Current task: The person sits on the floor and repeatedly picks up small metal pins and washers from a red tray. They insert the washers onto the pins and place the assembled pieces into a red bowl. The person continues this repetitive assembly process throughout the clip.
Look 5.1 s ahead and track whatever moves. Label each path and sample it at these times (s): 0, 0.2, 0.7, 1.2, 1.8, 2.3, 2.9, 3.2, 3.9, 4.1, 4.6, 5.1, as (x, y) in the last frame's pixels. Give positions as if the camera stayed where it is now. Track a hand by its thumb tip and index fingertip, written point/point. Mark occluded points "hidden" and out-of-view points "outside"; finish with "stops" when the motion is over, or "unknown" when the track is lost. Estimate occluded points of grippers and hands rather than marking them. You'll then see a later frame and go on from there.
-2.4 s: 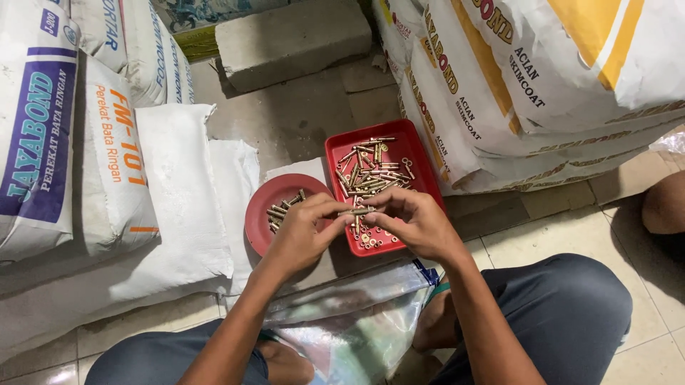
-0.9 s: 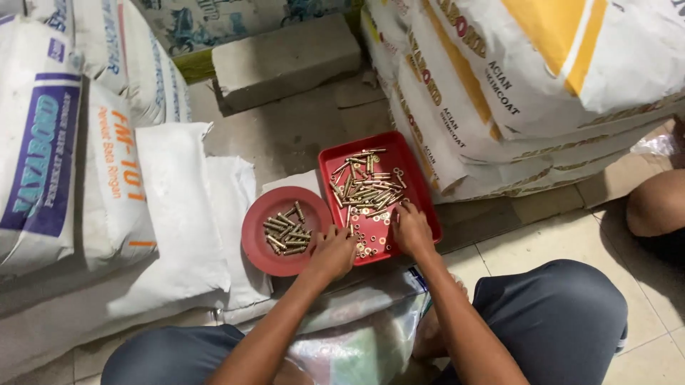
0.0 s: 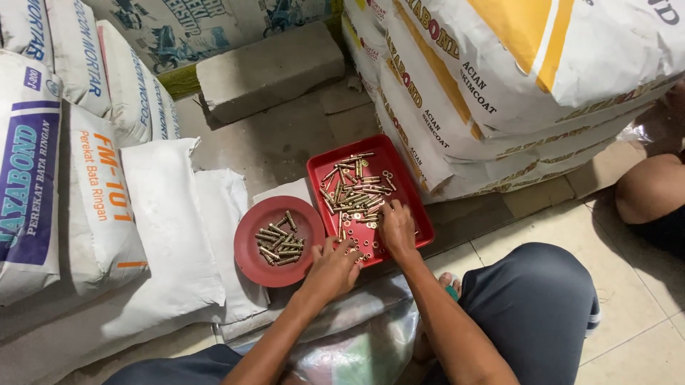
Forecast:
brass anchor bolt: hidden hidden (380, 226) (336, 225) (331, 218) (327, 229) (325, 229) (330, 221) (327, 243) (329, 243) (331, 240) (325, 234)
left hand: (357, 267)/(360, 258) (351, 265)/(356, 251) (342, 266)/(345, 255) (332, 226)/(337, 222) (311, 216)/(324, 211) (320, 221)/(334, 218) (330, 234)/(338, 227) (331, 230)/(336, 220) (322, 253)/(332, 242) (323, 253)/(331, 242) (326, 254)/(335, 241) (320, 244)/(326, 232)
right hand: (382, 217)/(383, 214) (384, 222)/(383, 219) (386, 232)/(386, 229) (347, 238)/(341, 227) (345, 222)/(348, 208) (339, 240)/(340, 217) (341, 243)/(338, 224) (347, 222)/(345, 210) (376, 250)/(381, 241) (375, 249)/(380, 242) (374, 250)/(373, 246) (329, 228)/(326, 223)

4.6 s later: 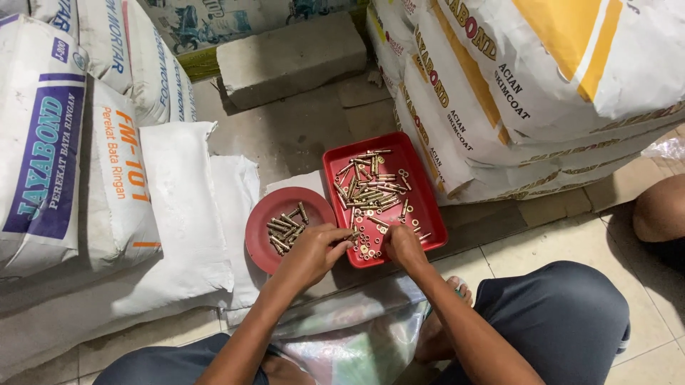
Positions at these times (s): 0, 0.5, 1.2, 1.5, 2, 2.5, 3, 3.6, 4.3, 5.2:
brass anchor bolt: (352, 235) (345, 228) (348, 221) (350, 225) (348, 224) (351, 226) (351, 226) (353, 229) stops
small hex nut: hidden hidden hidden hidden (357, 217) (358, 221) (357, 221) (361, 226) (363, 229) (364, 230)
left hand: (346, 248)/(356, 236) (339, 238)/(345, 226) (342, 234)/(348, 221) (342, 237)/(347, 226) (339, 236)/(343, 226) (343, 239)/(348, 230) (342, 238)/(347, 230) (343, 241)/(349, 234) stops
right hand: (386, 247)/(385, 244) (351, 222)/(348, 217) (368, 225)/(371, 222) (375, 244)/(376, 237) (362, 216)/(362, 204) (364, 229)/(360, 213) (362, 228)/(359, 211) (366, 223)/(371, 224) (371, 234)/(367, 227) (369, 237)/(361, 220)

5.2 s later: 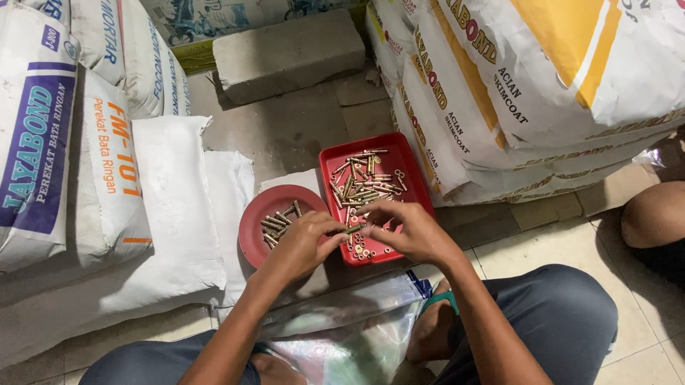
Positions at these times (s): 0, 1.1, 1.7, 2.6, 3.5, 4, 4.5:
brass anchor bolt: (353, 229) (313, 247) hidden hidden hidden hidden hidden
left hand: (341, 240)/(344, 233) (302, 260)/(305, 254) (350, 259)/(348, 247) (340, 237)/(341, 230) (325, 206)/(332, 202) (329, 209)/(338, 209) (344, 226)/(349, 224)
right hand: (367, 234)/(360, 217) (319, 240)/(319, 243) (358, 240)/(359, 230) (361, 236)/(366, 234) (357, 217)/(355, 208) (348, 232)/(348, 212) (355, 239)/(357, 223)

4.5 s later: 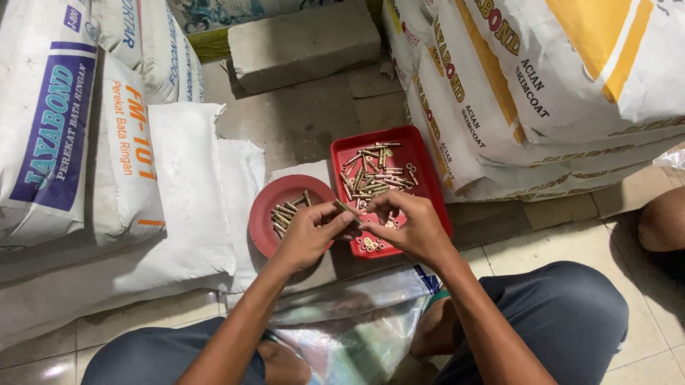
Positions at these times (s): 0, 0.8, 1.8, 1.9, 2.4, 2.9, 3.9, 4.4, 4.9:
brass anchor bolt: (346, 211) (340, 206) (345, 215) (345, 214) (348, 217) (350, 215) (367, 206) (338, 217) (302, 226)
small brass washer: hidden hidden hidden hidden hidden (365, 202) (369, 199) (342, 215) hidden
left hand: (354, 214)/(359, 213) (343, 216)/(344, 204) (344, 225)/(345, 214) (343, 227)/(343, 214) (345, 228)/(347, 217) (349, 226)/(351, 215) (365, 220)/(370, 208) (330, 228)/(338, 218) (297, 235)/(304, 224)
right hand: (364, 228)/(367, 211) (376, 249)/(375, 241) (371, 249)/(376, 244) (374, 246)/(376, 240) (372, 237)/(371, 233) (371, 207)/(369, 198) (373, 206)/(372, 191) (370, 238)/(370, 226) (374, 243)/(376, 238)

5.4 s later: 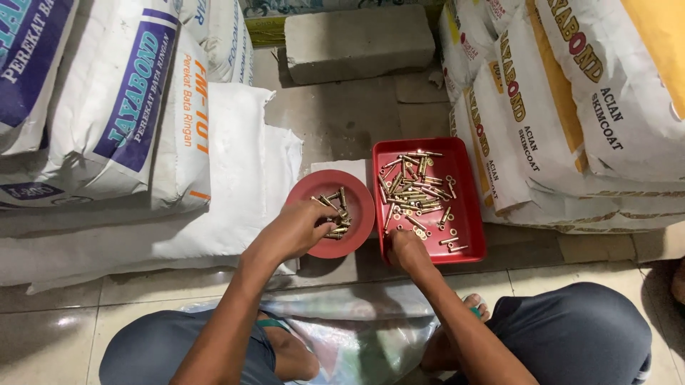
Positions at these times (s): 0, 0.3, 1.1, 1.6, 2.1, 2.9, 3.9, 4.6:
brass anchor bolt: (338, 217) (344, 218) (375, 220) (376, 217) (378, 218) (380, 221) stops
left hand: (331, 229)/(338, 220) (336, 227)/(345, 220) (364, 230)/(369, 223) (365, 229)/(371, 221) (368, 229)/(373, 219) (368, 230)/(374, 222) stops
right hand: (391, 251)/(392, 246) (389, 222)/(390, 212) (389, 222)/(384, 211) (387, 221)/(384, 209) (394, 216)/(389, 205) (395, 214)/(405, 228) (394, 231)/(390, 220) (392, 232)/(387, 218)

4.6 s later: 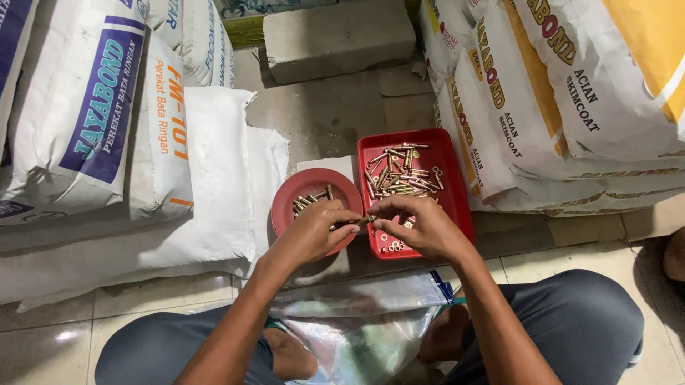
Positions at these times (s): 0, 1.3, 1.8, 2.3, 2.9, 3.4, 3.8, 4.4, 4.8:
brass anchor bolt: hidden hidden hidden (401, 198) (367, 204) (381, 199) (387, 205) (383, 218) (371, 210)
left hand: (354, 230)/(359, 222) (379, 239)/(381, 227) (391, 257)/(386, 247) (380, 214)/(384, 202) (361, 193)/(367, 191) (361, 192)/(372, 193) (370, 206)/(377, 201) (380, 234)/(385, 228) (369, 223)/(372, 222)
right hand: (378, 227)/(372, 212) (413, 211)/(412, 195) (407, 218)/(409, 211) (399, 204)/(400, 199) (381, 221)/(377, 202) (398, 199)/(391, 187) (404, 195)/(397, 188) (383, 210)/(385, 211) (394, 207)/(396, 207)

